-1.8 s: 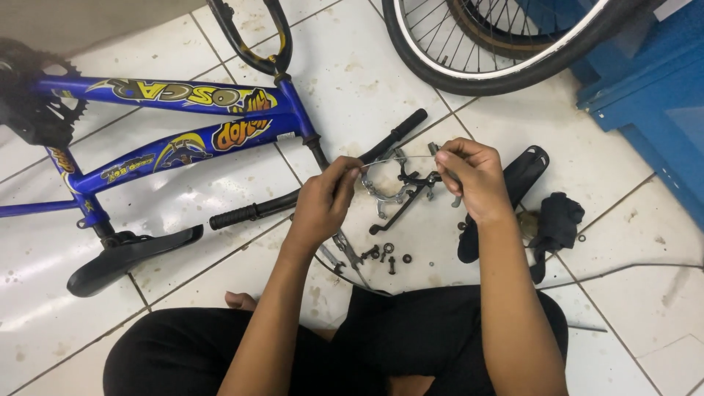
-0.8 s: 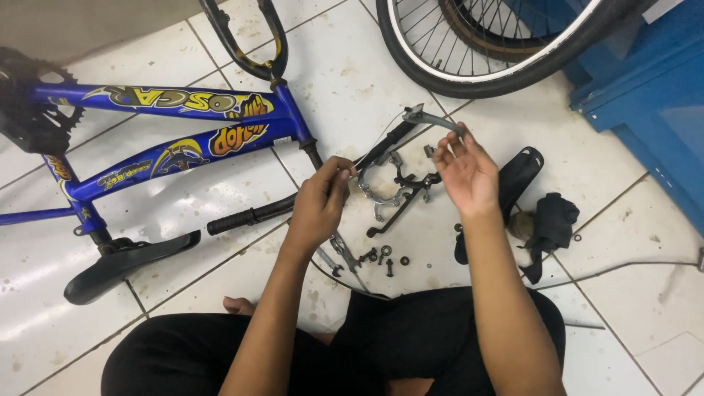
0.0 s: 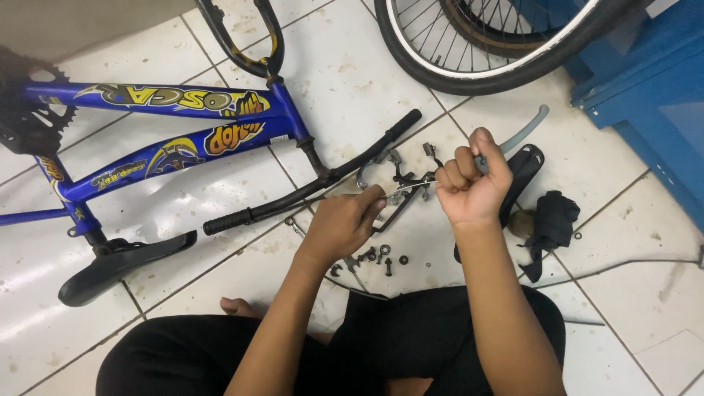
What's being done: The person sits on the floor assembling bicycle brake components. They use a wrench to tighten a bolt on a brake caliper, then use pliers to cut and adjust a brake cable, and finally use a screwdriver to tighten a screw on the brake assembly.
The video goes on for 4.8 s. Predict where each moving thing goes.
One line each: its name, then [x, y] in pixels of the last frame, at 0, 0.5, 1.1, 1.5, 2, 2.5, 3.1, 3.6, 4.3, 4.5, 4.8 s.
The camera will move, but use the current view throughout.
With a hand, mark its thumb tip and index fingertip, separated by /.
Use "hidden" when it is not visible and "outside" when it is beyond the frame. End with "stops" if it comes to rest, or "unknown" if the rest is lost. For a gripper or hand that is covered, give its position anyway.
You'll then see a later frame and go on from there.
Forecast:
brake cable with grey lever: [416, 185] [425, 188] [387, 194] [383, 201] [385, 203] [371, 177] [357, 208] [353, 221] [351, 210] [347, 198] [341, 203]
left hand: [379, 200]/[381, 204] [379, 198]/[386, 202] [358, 206]/[359, 220] [351, 213]/[351, 226] [356, 216]/[360, 220] [331, 197]/[343, 197] [342, 210]/[352, 216] [346, 224]/[354, 220] [341, 217]/[349, 213] [338, 204]/[345, 213] [336, 207]/[336, 222]
right hand: [486, 134]/[483, 154] [466, 136]/[460, 122] [447, 134]/[428, 147] [470, 131]/[432, 161] [467, 137]/[446, 159] [407, 165]/[407, 170] [363, 206]/[362, 212] [362, 218]/[351, 223] [361, 208]/[356, 220] [362, 195]/[352, 203] [357, 195]/[349, 206]

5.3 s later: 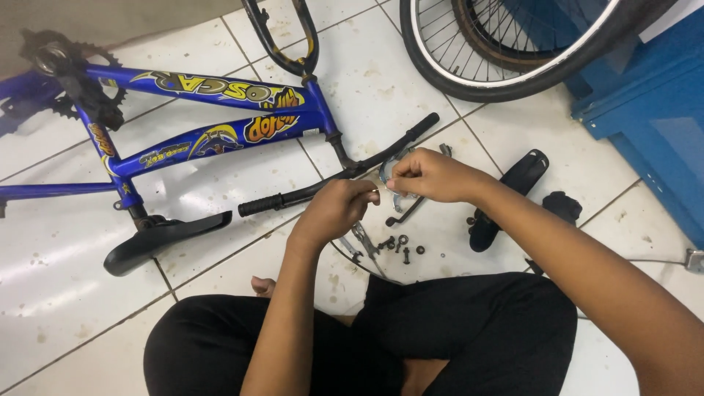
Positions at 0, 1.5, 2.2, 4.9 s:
brake cable with grey lever: [383, 187] [379, 190] [371, 169] [364, 182]
left hand: [375, 191]/[377, 204] [370, 196]/[375, 207] [356, 183]/[363, 173] [59, 334]/outside
right hand: [396, 183]/[398, 198] [385, 191]/[395, 207] [385, 175]/[385, 187] [379, 187]/[377, 200]

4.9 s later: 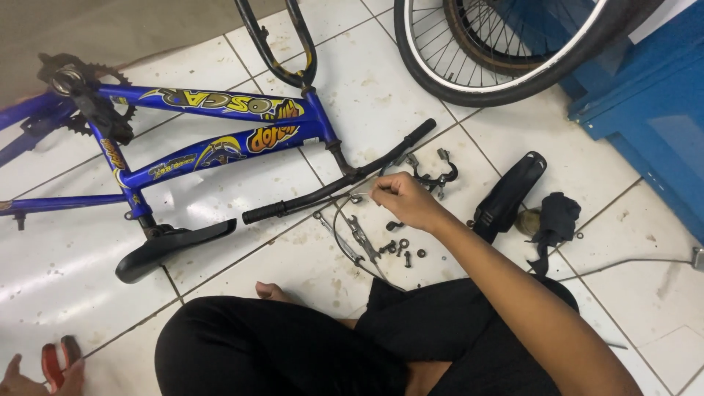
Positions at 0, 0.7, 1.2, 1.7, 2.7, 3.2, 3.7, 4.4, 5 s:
brake cable with grey lever: [361, 191] [366, 191] [366, 189] [380, 180] [382, 181] [333, 216] [314, 173] [353, 189] [343, 189]
orange-handled pliers: [62, 361] [42, 347] [213, 180] [338, 181] [375, 207] [416, 195] [406, 204] [395, 210] [395, 205]
left hand: [70, 352]/[11, 349] [53, 345]/[37, 340] [225, 186]/[223, 185] [356, 188]/[336, 160] [384, 219]/[391, 190] [324, 166]/[313, 181] [309, 166]/[301, 138] [349, 192]/[341, 192] [329, 182]/[319, 157]
right hand: [375, 195]/[375, 208] [379, 194]/[383, 210] [387, 195]/[378, 200] [393, 189]/[383, 181] [377, 211]/[374, 197] [428, 192]/[428, 192] [406, 193]/[422, 198] [398, 197]/[406, 202] [403, 229]/[403, 229]

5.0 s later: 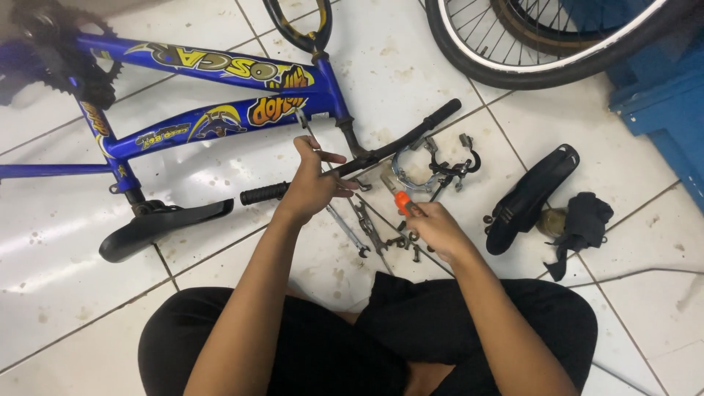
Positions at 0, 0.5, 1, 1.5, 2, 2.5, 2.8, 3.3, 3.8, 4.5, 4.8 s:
brake cable with grey lever: [347, 181] [360, 164] [375, 158] [366, 165] [374, 176] [360, 160] [357, 149] [356, 147] [365, 160] [351, 152] [361, 161]
orange-handled pliers: [403, 200] [400, 188] [449, 177] [446, 177] [445, 172] [413, 188] [404, 203] [385, 215] [384, 204] [378, 208] [389, 207]
left hand: [331, 174]/[321, 145] [344, 151]/[334, 142] [337, 164]/[360, 130] [325, 148]/[330, 155] [333, 180]/[339, 170] [314, 155]/[316, 160] [323, 143]/[327, 152] [322, 142]/[333, 153] [324, 160]/[336, 178] [309, 141]/[319, 153] [306, 160]/[295, 151]
right hand: [410, 227]/[410, 227] [413, 241]/[388, 196] [436, 217]/[430, 159] [439, 224]/[417, 166] [446, 224]/[415, 170] [426, 237]/[398, 194] [411, 249]/[380, 212] [407, 259]/[371, 233] [400, 243]/[384, 230] [383, 255]/[390, 246] [390, 257]/[399, 247]

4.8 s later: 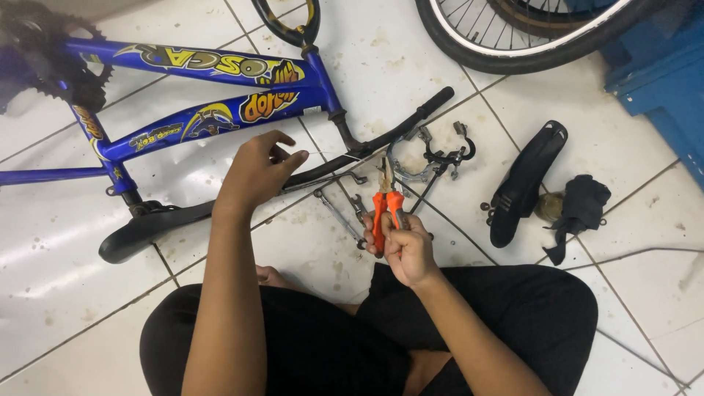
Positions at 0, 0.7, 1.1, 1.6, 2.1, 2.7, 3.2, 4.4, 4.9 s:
brake cable with grey lever: [357, 157] [368, 154] [372, 161] [371, 156] [377, 154] [377, 154] [389, 162] [421, 132] [416, 148]
orange-handled pliers: [387, 202] [377, 187] [370, 193] [371, 190] [386, 200] [385, 189] [366, 175] [358, 182] [362, 179]
left hand: [303, 157]/[291, 149] [383, 206]/[377, 201] [371, 211]/[370, 208] [369, 208]/[368, 205] [379, 219]/[377, 216] [382, 209]/[382, 208] [371, 195]/[373, 195] [359, 200]/[370, 180] [359, 200]/[388, 174]
right hand: [390, 252]/[398, 241] [383, 241]/[395, 253] [398, 186]/[394, 196] [412, 188]/[407, 208] [373, 142]/[372, 141] [410, 196]/[406, 177] [417, 190]/[408, 193] [455, 168]/[450, 186] [457, 184]/[456, 200]

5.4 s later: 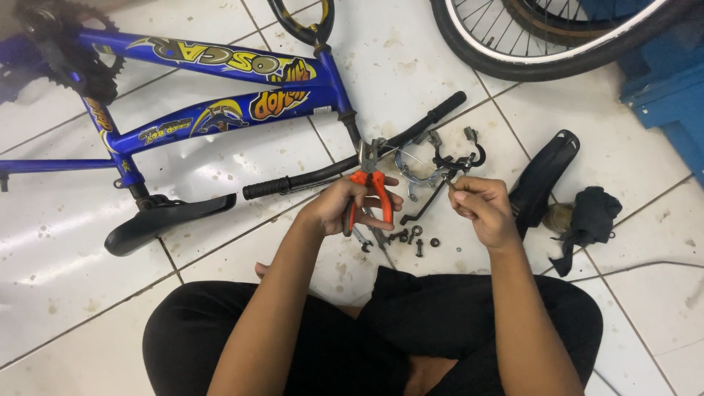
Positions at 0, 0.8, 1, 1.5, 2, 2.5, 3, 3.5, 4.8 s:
brake cable with grey lever: [418, 157] [414, 160] [411, 152] [384, 158] [387, 160] [398, 158] [396, 158] [388, 156] [385, 159]
orange-handled pliers: [368, 183] [361, 181] [354, 174] [327, 146] [341, 159] [341, 176] [351, 180] [343, 169] [331, 148]
left hand: [360, 204]/[396, 181] [356, 201]/[382, 196] [356, 196]/[373, 186] [319, 172]/[324, 161] [341, 183]/[346, 173] [341, 196]/[360, 183] [345, 199]/[375, 190] [350, 191]/[363, 182] [336, 160]/[328, 163]
right hand: [455, 194]/[453, 209] [453, 194]/[452, 211] [450, 188]/[449, 205] [430, 197]/[421, 200] [427, 192]/[420, 203] [438, 186]/[427, 192] [442, 188]/[430, 193] [440, 192]/[432, 201] [431, 198]/[427, 207]

